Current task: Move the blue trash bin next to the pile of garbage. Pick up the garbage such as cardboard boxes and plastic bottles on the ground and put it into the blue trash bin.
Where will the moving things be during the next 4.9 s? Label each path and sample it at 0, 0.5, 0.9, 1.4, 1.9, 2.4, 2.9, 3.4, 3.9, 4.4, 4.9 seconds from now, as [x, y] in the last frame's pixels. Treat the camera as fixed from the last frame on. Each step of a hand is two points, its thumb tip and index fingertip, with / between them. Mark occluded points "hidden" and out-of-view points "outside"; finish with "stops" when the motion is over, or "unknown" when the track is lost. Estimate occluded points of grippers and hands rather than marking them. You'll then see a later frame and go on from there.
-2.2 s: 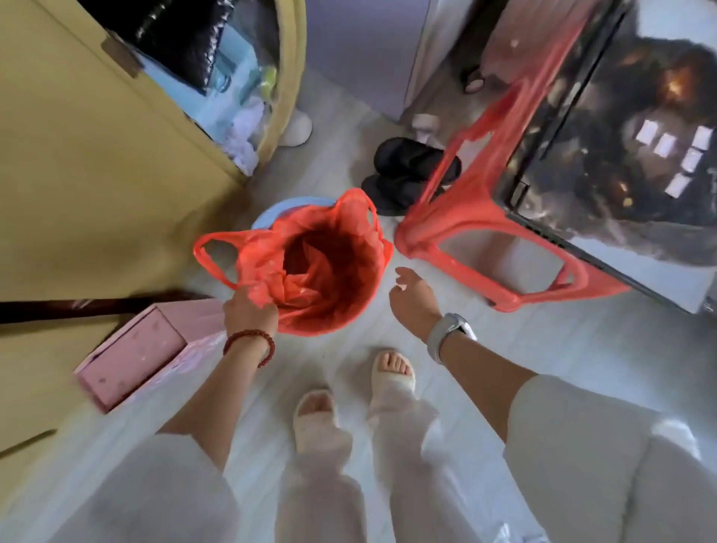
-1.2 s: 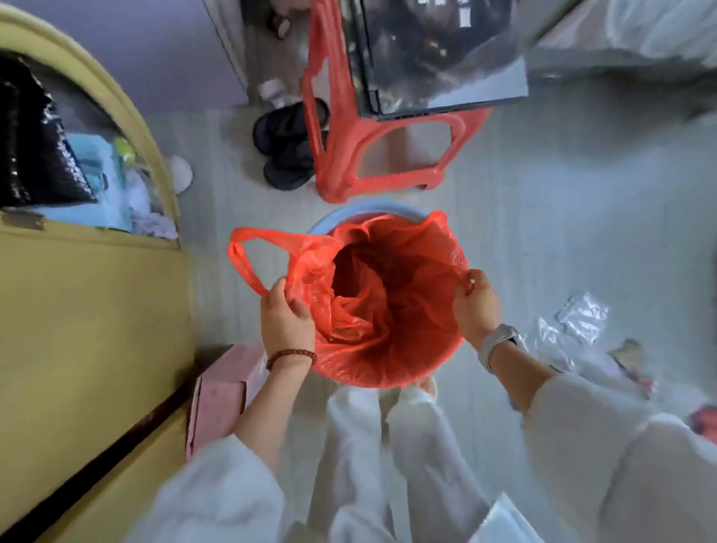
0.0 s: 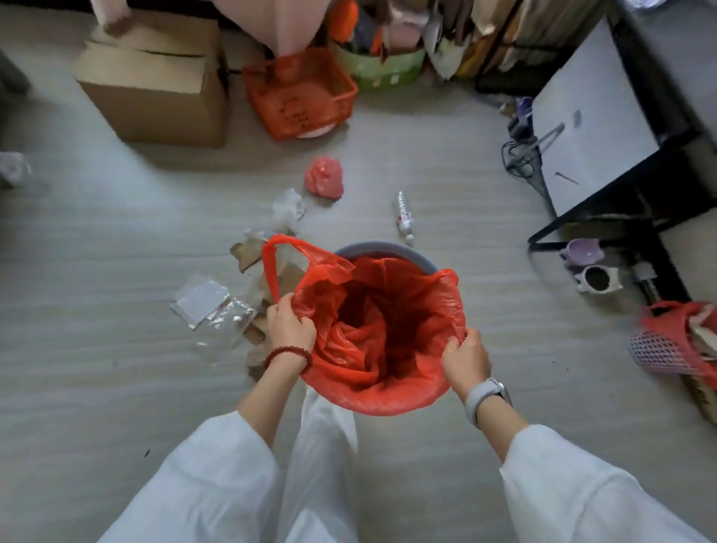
blue trash bin with red liner: [379, 329] [363, 200] [359, 193] [360, 201] stops
torn cardboard piece with black logo: hidden [345, 295] [345, 295] [345, 295] [342, 303] [354, 239] [357, 185] hidden hidden hidden hidden
long printed cardboard piece: hidden [361, 290] [361, 290] [361, 290] [361, 293] [386, 243] [396, 193] hidden hidden hidden hidden
small brown cardboard scrap: hidden hidden [371, 264] [371, 264] [371, 264] [371, 264] [371, 264] [371, 264] [367, 263] [366, 268] [386, 205]
rectangular creased cardboard piece: hidden hidden hidden [365, 264] [365, 264] [365, 264] [365, 264] [365, 264] [355, 307] [355, 309] [361, 239]
left hand: [299, 317]/[291, 293] [320, 198]/[314, 187] [327, 191]/[323, 180] [341, 229]/[324, 224] [351, 309]/[348, 288] [358, 229]/[352, 230] [349, 168]/[345, 167] [351, 198]/[347, 187] [360, 291]/[354, 276] [365, 297]/[363, 289] [361, 224]/[361, 220]
right hand: [456, 339]/[460, 335] [410, 215]/[411, 216] [396, 197]/[397, 197] [389, 239]/[388, 235] [360, 286]/[363, 280] [389, 218]/[388, 221] [435, 181]/[426, 189] [369, 197]/[369, 196] [369, 265]/[373, 254] [373, 269]/[373, 268] [392, 209]/[392, 212]

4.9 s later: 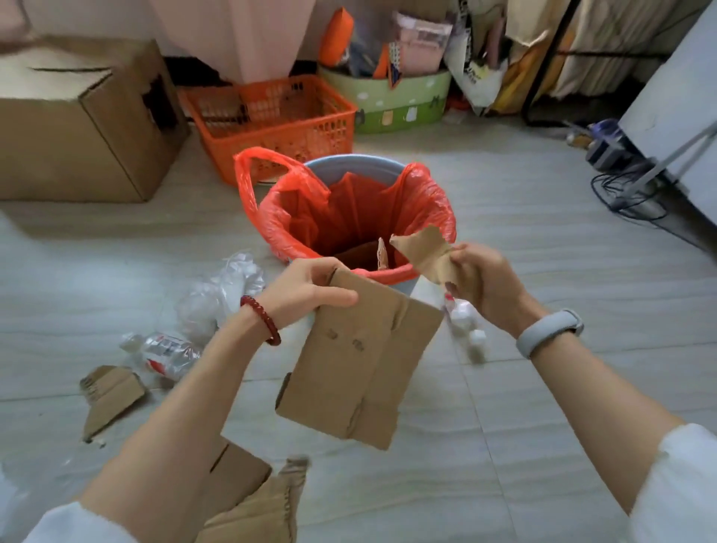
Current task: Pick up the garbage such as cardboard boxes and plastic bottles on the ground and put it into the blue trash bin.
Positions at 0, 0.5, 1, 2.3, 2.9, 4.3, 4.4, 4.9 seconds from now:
small brown cardboard scrap: [428, 253] [409, 184] hidden hidden hidden hidden hidden hidden
rectangular creased cardboard piece: [358, 356] [324, 163] [360, 246] [360, 246] [360, 246] [360, 246] [360, 246] hidden
tapered torn cardboard piece: [263, 509] [263, 509] [263, 509] [264, 291] [396, 354] [409, 136] [404, 166] hidden
large folded cardboard with slots: [230, 479] [230, 479] [230, 479] [230, 479] [321, 442] [326, 97] [360, 128] [350, 208]
left hand: [359, 308]/[357, 295] [306, 179]/[288, 164] [234, 300]/[227, 283] [236, 369]/[234, 333] [342, 408]/[335, 364] [313, 103]/[290, 74] [348, 147]/[335, 118] [357, 235]/[369, 196]
right hand: [444, 262]/[446, 268] [418, 199]/[411, 205] [291, 302]/[275, 295] [309, 298]/[309, 305] [429, 355]/[428, 356] [435, 173]/[440, 147] [426, 186]/[423, 171] [416, 210]/[406, 184]

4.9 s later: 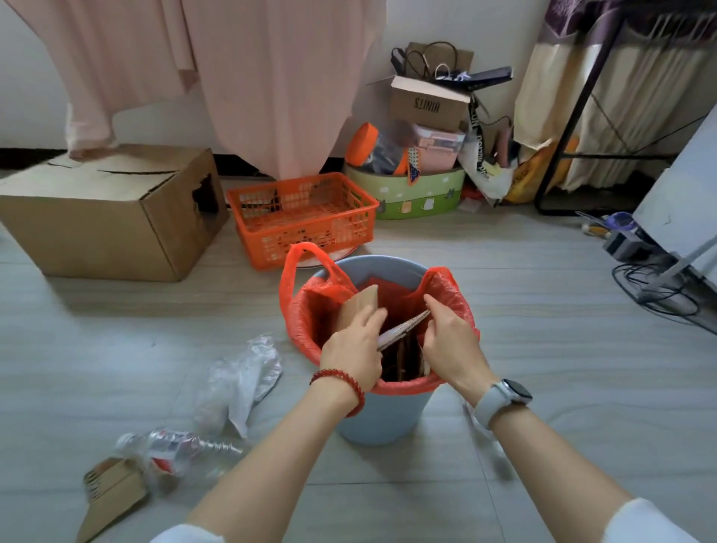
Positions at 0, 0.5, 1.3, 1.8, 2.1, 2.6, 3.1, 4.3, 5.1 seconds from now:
large folded cardboard with slots: [370, 317] [361, 340] [367, 337] [367, 337] [367, 337] [367, 337] [367, 337] hidden hidden
rounded torn cardboard piece: hidden hidden outside outside outside [248, 322] [388, 289] [384, 352] [384, 352]
crumpled clear plastic wrap: hidden hidden outside outside outside [405, 288] [417, 327] hidden hidden
left hand: [376, 345]/[388, 306] [317, 336]/[322, 329] outside outside outside [226, 297]/[224, 285] [361, 309]/[371, 272] outside/[170, 501] outside
right hand: [434, 323]/[424, 295] [387, 326]/[374, 309] outside outside outside/[248, 538] [412, 299]/[410, 279] [432, 313]/[428, 289] outside outside/[231, 520]

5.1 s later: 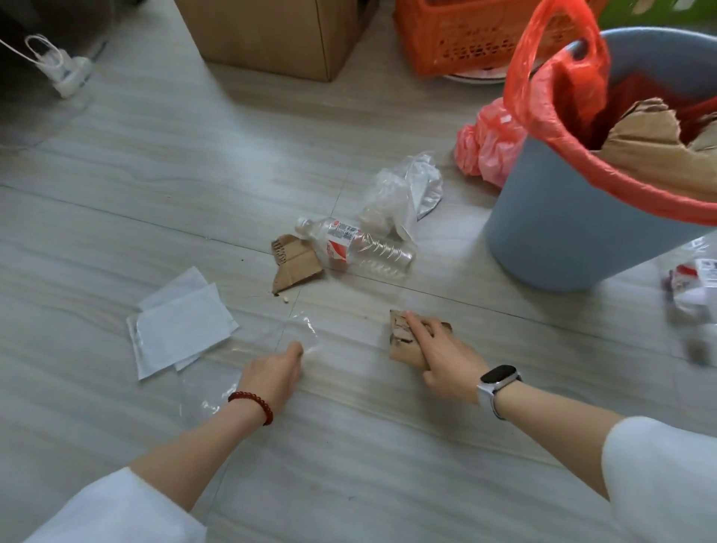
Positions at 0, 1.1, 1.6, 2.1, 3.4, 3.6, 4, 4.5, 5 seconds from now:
crumpled printed cardboard piece: [412, 338] outside [689, 132] [625, 139] hidden hidden [614, 142] stops
flat clear plastic bag: [252, 364] outside outside outside outside outside outside outside hidden
flat white plastic packaging: [181, 322] [181, 322] [181, 322] [181, 322] [213, 317] [214, 313] [254, 166] outside [642, 120]
small torn corrugated cardboard piece: [296, 262] [296, 262] [296, 262] [296, 262] [291, 269] [285, 253] [328, 156] outside hidden
left hand: [293, 365]/[292, 361] [657, 130]/[673, 124] [648, 161]/[586, 123] [574, 106]/[551, 84] [198, 316]/[197, 305] [189, 311]/[194, 309] [238, 183]/[235, 187] outside [653, 59]/[643, 62]
right hand: [423, 365]/[404, 307] outside [641, 174]/[616, 148] [618, 116]/[586, 127] [305, 309]/[304, 291] [287, 269]/[293, 263] [342, 147]/[344, 156] outside [700, 80]/[665, 62]

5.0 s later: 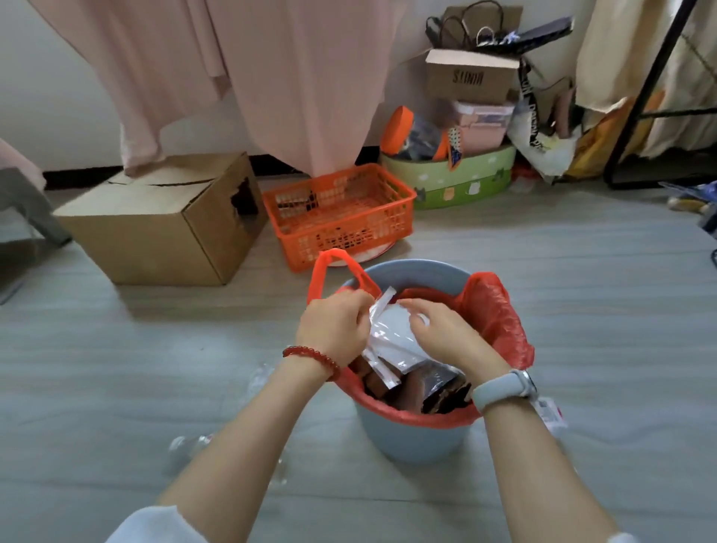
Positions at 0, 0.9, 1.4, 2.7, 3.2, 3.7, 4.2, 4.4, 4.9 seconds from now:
flat white plastic packaging: [394, 336] [408, 345] stops
clear plastic bottle with red label: [202, 450] [202, 450] [209, 460] [452, 286] hidden hidden hidden hidden hidden
crumpled white plastic bag: [260, 381] [260, 381] [260, 381] [260, 381] [260, 381] [260, 381] [260, 381] [260, 381] [251, 368]
crumpled pink plastic bag: [347, 324] [347, 324] [347, 324] [347, 324] [347, 324] [347, 324] [347, 324] [347, 324] [363, 318]
left hand: [371, 308]/[376, 302] [170, 435]/[168, 418] outside/[155, 532] [360, 335]/[368, 332] [334, 338]/[334, 299] [319, 337]/[329, 322] [286, 402]/[272, 368] [292, 410]/[286, 377] [261, 399]/[260, 374]
right hand: [415, 309]/[398, 294] [248, 494]/[246, 441] [243, 498]/[250, 446] [505, 254]/[541, 228] [393, 360]/[392, 322] [372, 337]/[365, 319] [321, 431]/[317, 402] [323, 412]/[322, 382] [330, 342]/[336, 313]

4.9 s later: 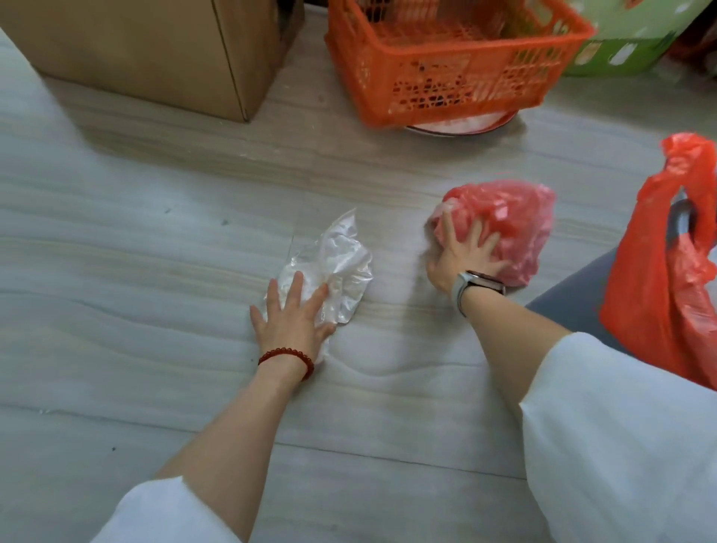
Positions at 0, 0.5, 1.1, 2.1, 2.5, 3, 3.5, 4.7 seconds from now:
crumpled white plastic bag: [327, 274] [327, 272] [313, 291] hidden outside outside outside [672, 185]
crumpled pink plastic bag: [499, 227] [428, 263] [459, 300] hidden outside outside outside outside
left hand: [331, 316]/[325, 280] [330, 317]/[325, 281] [312, 331]/[311, 296] unknown
right hand: [432, 251]/[449, 209] [391, 339]/[400, 342] [421, 319]/[434, 260] unknown

